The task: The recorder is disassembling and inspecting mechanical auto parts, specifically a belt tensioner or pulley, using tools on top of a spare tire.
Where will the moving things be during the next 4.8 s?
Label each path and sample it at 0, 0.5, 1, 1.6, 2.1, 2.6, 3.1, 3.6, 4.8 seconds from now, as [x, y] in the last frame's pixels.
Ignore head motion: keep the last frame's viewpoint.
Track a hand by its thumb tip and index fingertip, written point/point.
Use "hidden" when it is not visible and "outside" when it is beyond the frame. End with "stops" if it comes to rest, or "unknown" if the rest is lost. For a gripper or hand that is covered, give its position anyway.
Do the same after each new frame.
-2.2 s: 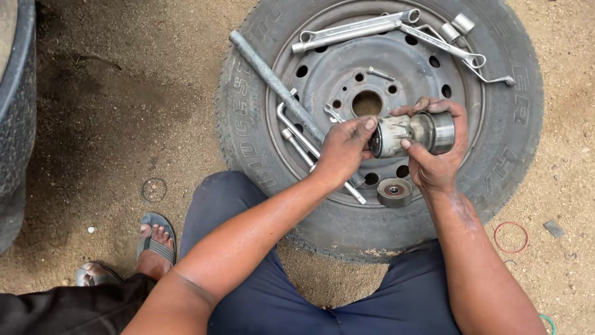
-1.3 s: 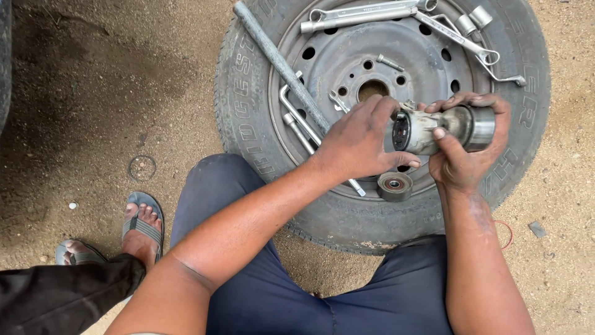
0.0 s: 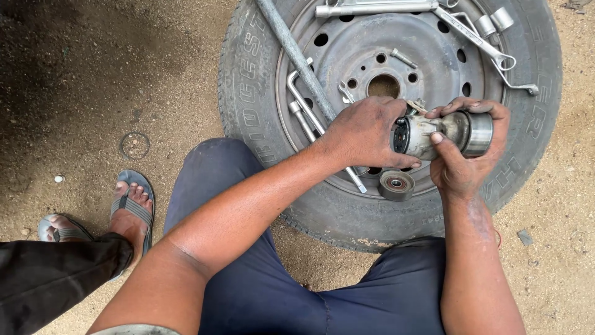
metal belt tensioner with black pulley: [441, 135] [467, 131] [467, 129] [443, 129] [442, 132] [433, 114] [447, 133] [438, 118] [414, 112]
left hand: [414, 167]/[396, 119] [402, 174]/[398, 107] [382, 177]/[369, 159] [437, 162]/[423, 100] [435, 163]/[423, 93] [425, 143]/[411, 85] [433, 166]/[427, 97] [429, 148]/[417, 88] [381, 104]/[413, 127]
right hand: [434, 134]/[472, 113] [477, 127]/[514, 103] [471, 123]/[510, 103] [461, 164]/[493, 102] [499, 116]/[497, 91] [455, 160]/[457, 132] [440, 151]/[506, 127] [508, 161]/[475, 104] [476, 138]/[483, 96]

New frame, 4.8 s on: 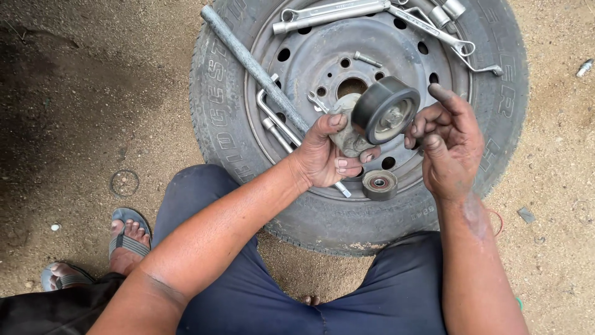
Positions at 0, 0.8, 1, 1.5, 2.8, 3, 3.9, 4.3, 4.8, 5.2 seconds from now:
metal belt tensioner with black pulley: [374, 117] [388, 116] [387, 112] [400, 123] [389, 107] [388, 109] [376, 94] [369, 93] [379, 97] [394, 107]
left hand: [340, 115]/[378, 131] [370, 130]/[372, 110] [373, 131]/[370, 107] [398, 155]/[375, 89] [370, 110]/[375, 106] [373, 106]/[375, 109] [348, 84]/[380, 117] [336, 80]/[382, 123] [348, 86]/[377, 122] [393, 132]/[371, 110]
right hand: [434, 135]/[437, 93] [386, 146]/[432, 95] [408, 128]/[451, 79] [431, 159]/[426, 102] [423, 128]/[441, 80] [403, 131]/[422, 83] [396, 130]/[432, 70] [398, 136]/[431, 71] [392, 142]/[425, 75] [393, 134]/[424, 83]

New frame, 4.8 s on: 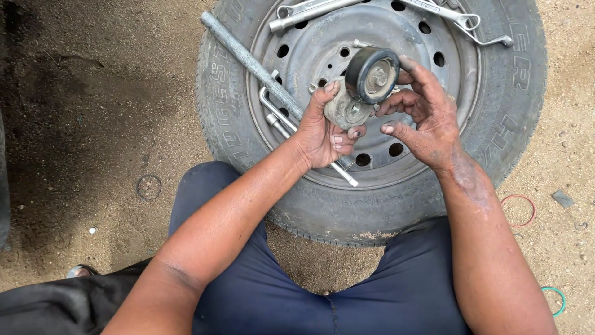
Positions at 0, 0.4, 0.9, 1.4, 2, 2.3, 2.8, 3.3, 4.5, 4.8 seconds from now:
metal belt tensioner with black pulley: [363, 87] [379, 96] [377, 113] [373, 116] [388, 119] [398, 139] [340, 56] [384, 99] [387, 139] [441, 98]
left hand: [332, 81]/[366, 112] [379, 119]/[359, 102] [382, 140]/[364, 85] [392, 139]/[372, 82] [404, 146]/[387, 72] [403, 180]/[404, 101] [358, 67]/[337, 13] [391, 135]/[393, 59] [368, 63]/[412, 82] [427, 155]/[404, 45]
right hand: [380, 129]/[403, 61] [382, 122]/[405, 69] [395, 144]/[398, 84] [455, 98]/[385, 89] [485, 174]/[440, 109] [463, 115]/[404, 102] [443, 245]/[418, 238] [454, 76]/[379, 93] [364, 163]/[374, 122] [527, 76]/[490, 58]

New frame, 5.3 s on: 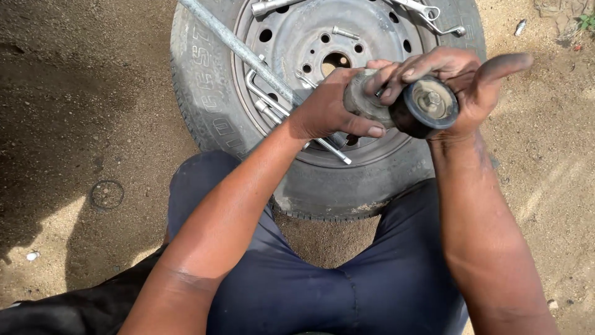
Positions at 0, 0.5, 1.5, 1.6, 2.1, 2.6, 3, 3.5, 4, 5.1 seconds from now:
metal belt tensioner with black pulley: [402, 102] outside [394, 106] [390, 100] [369, 34] [385, 46] [380, 64] [381, 131] [375, 132] [378, 138]
wide-bore steel idler pulley: [410, 96] [410, 96] [410, 96] [410, 96] [410, 96] [410, 96] [410, 96] [402, 99] [421, 84] [393, 83]
left hand: [381, 132]/[386, 91] [305, 35]/[289, 5] [369, 157]/[379, 93] [370, 155]/[373, 93] [351, 94]/[330, 37] [357, 112]/[338, 44] [356, 111]/[339, 53] [358, 159]/[361, 122] [353, 150]/[358, 120] [368, 110]/[372, 101]
right hand: [526, 60]/[409, 90] [377, 319]/[367, 317] [510, 88]/[393, 104] [493, 87]/[402, 95] [398, 299]/[379, 271] [360, 297]/[344, 269] [394, 150]/[402, 113] [384, 132]/[399, 83] [403, 104]/[417, 69] [384, 105]/[384, 69]

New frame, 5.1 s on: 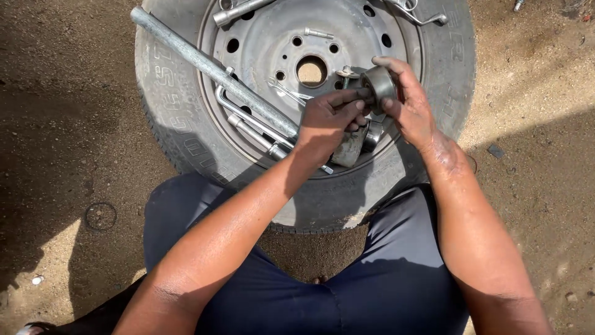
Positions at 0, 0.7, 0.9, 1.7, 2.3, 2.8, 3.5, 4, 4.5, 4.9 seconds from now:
wide-bore steel idler pulley: [378, 89] [382, 67] outside [362, 49] [381, 75] [351, 29] [369, 62] [393, 105] [340, 31] [378, 82]
left hand: [364, 108]/[369, 98] [274, 76]/[360, 83] [228, 46]/[336, 34] [228, 45]/[369, 50] [246, 59]/[374, 73] [210, 38]/[341, 36] [250, 50]/[363, 70] [281, 70]/[385, 97] [233, 37]/[348, 39] [267, 50]/[369, 74]
right hand: [379, 103]/[380, 63] [440, 30]/[363, 47] [377, 212]/[348, 141] [427, 113]/[391, 62] [504, 26]/[388, 9] [395, 251]/[364, 195] [432, 200]/[404, 116] [484, 120]/[440, 48] [359, 284]/[329, 229] [443, 107]/[426, 43]

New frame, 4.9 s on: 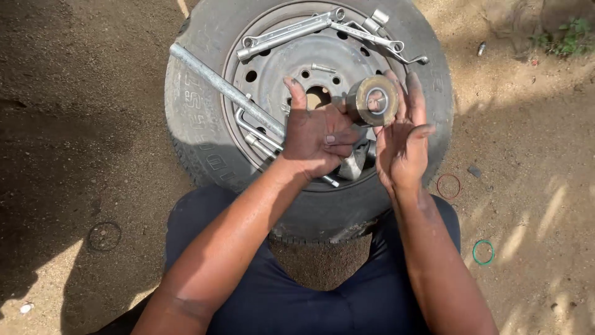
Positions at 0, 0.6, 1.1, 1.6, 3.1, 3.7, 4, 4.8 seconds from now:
wide-bore steel idler pulley: [373, 101] [255, 57] [353, 142] [350, 151] [372, 144] [385, 140] [381, 142] [389, 145]
left hand: [277, 81]/[362, 100] [197, 82]/[275, 81] [282, 113]/[342, 141] [293, 122]/[340, 151] [342, 124]/[378, 142] [366, 142]/[390, 142] [339, 131]/[388, 146] [362, 152]/[393, 149]
right hand: [424, 124]/[407, 76] [371, 198]/[330, 171] [393, 136]/[365, 107] [386, 138]/[351, 120] [368, 163]/[401, 107] [372, 167]/[390, 117] [388, 152]/[393, 142] [369, 164]/[394, 134]

